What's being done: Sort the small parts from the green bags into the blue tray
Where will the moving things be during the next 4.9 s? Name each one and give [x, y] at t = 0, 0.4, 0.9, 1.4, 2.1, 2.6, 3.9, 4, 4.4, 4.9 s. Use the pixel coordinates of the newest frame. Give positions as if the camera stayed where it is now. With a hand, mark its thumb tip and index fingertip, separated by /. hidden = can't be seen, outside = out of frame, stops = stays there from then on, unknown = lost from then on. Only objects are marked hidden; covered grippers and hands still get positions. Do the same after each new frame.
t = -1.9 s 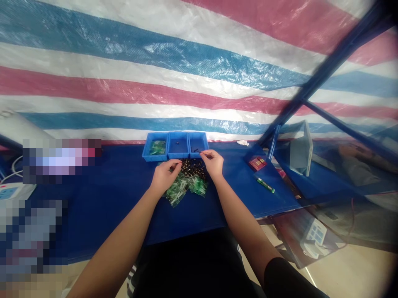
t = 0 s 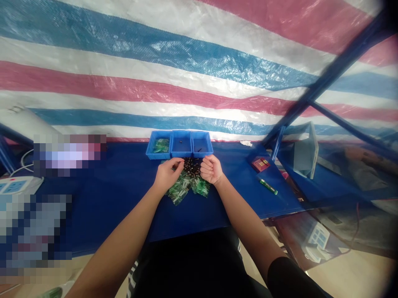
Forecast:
right hand: [205, 157]/[213, 166] [205, 157]/[213, 164] [206, 156]/[212, 163] [200, 157]/[206, 165] [204, 154]/[209, 162] [200, 166]/[200, 165] [199, 167]/[196, 164] [198, 167]/[196, 165] [198, 165]/[196, 166] [197, 160]/[195, 161]

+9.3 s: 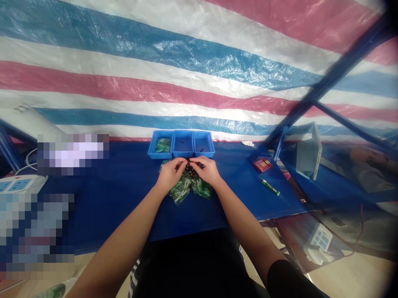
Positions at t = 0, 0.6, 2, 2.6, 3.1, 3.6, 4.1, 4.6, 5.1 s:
small black part: [188, 161] [188, 160] [191, 158] [200, 151] hidden hidden hidden hidden hidden
right hand: [192, 165]/[189, 160] [193, 164]/[190, 160] [194, 161]/[193, 158] [203, 155]/[201, 154] [197, 162]/[194, 158] [198, 162]/[194, 159] [196, 162]/[194, 158] [195, 162]/[192, 159] [193, 167]/[189, 167]

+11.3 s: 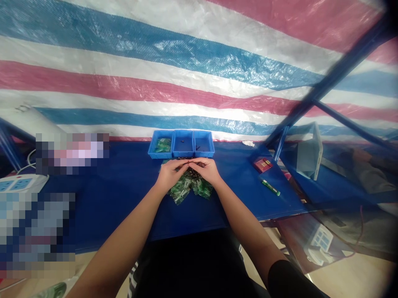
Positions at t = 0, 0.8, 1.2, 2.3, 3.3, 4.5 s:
right hand: [191, 165]/[189, 162] [192, 162]/[190, 160] [192, 163]/[190, 160] [194, 161]/[192, 159] [203, 161]/[203, 161] [194, 162]/[195, 162]

